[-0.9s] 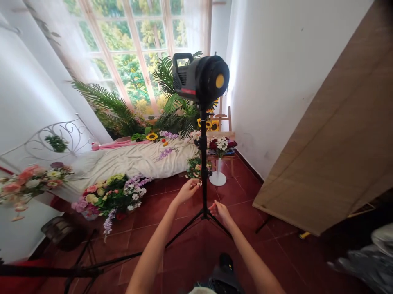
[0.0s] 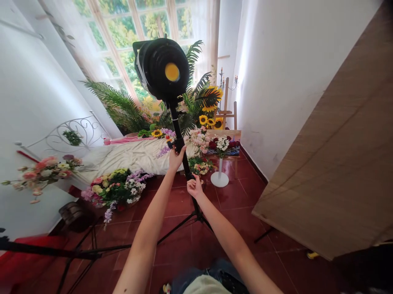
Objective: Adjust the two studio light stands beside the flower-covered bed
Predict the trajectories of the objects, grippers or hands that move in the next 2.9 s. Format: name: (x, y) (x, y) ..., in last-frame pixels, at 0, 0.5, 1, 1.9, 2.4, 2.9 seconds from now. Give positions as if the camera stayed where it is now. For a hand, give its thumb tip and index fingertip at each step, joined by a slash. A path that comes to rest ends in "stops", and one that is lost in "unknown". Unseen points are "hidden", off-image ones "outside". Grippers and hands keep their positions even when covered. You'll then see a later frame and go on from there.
black LED studio light on tripod stand: (180, 144) (181, 148) (184, 162) stops
left hand: (185, 146)/(182, 144) (188, 149)/(184, 150) (190, 162)/(187, 163) stops

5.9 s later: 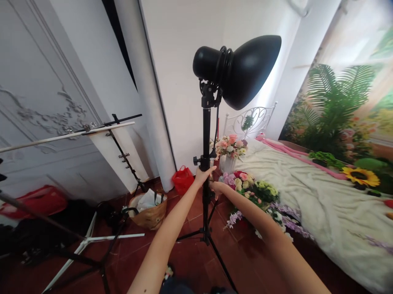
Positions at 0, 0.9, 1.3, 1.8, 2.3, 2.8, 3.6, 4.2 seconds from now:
black dome lamp on tripod stand: (206, 163) (205, 162) (205, 162) (204, 161) (204, 172) (206, 185) stops
left hand: (215, 167)/(212, 172) (214, 168)/(212, 171) (215, 169)/(213, 171) (214, 169)/(212, 171) (214, 176)/(212, 179) (214, 188)/(212, 187) stops
right hand: (216, 200)/(213, 193) (214, 194)/(213, 194) (215, 197)/(214, 192) (216, 193)/(212, 192) (217, 197)/(216, 197) (218, 194)/(216, 191) (214, 189)/(213, 195) (215, 189)/(214, 192)

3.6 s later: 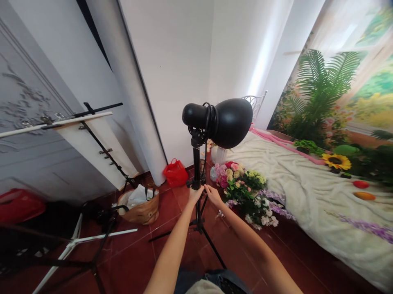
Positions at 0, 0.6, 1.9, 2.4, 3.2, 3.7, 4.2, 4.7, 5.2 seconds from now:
left hand: (204, 186)/(202, 187) (204, 186)/(202, 187) (207, 186)/(205, 186) (215, 231)/(214, 229) unknown

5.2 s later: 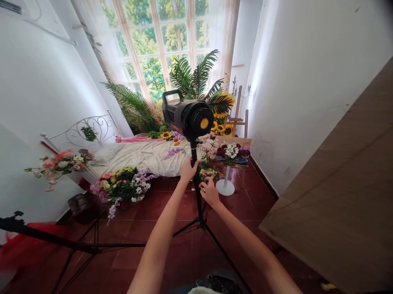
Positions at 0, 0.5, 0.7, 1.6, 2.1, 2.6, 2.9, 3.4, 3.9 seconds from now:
black LED studio light on tripod stand: (195, 163) (196, 165) (195, 167) (194, 139) stops
left hand: (199, 160)/(195, 157) (195, 160)/(193, 155) (191, 173)/(186, 163) (203, 164)/(201, 169) (202, 166)/(201, 169) stops
right hand: (204, 189)/(200, 186) (198, 176)/(202, 167) (190, 171)/(192, 166) (185, 142)/(189, 140) (192, 150)/(196, 150) (202, 181)/(201, 185) (204, 179)/(201, 189) (203, 178)/(202, 188) (201, 180)/(204, 186)

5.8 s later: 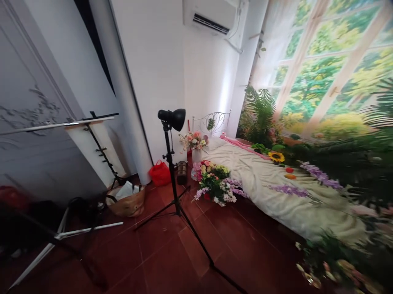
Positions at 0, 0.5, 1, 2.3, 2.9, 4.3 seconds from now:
black dome lamp on tripod stand: (170, 156) (170, 156) (170, 156) (168, 155) (168, 154) (165, 131)

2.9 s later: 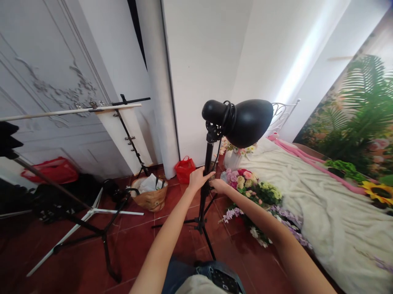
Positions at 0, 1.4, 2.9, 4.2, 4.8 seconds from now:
black dome lamp on tripod stand: (206, 176) (210, 138) (207, 159) stops
left hand: (213, 173)/(207, 172) (205, 189)/(204, 184) (210, 181)/(210, 184) stops
right hand: (213, 190)/(211, 187) (200, 138)/(202, 141) (211, 183)/(210, 185) (214, 184)/(215, 192) (213, 188)/(211, 188)

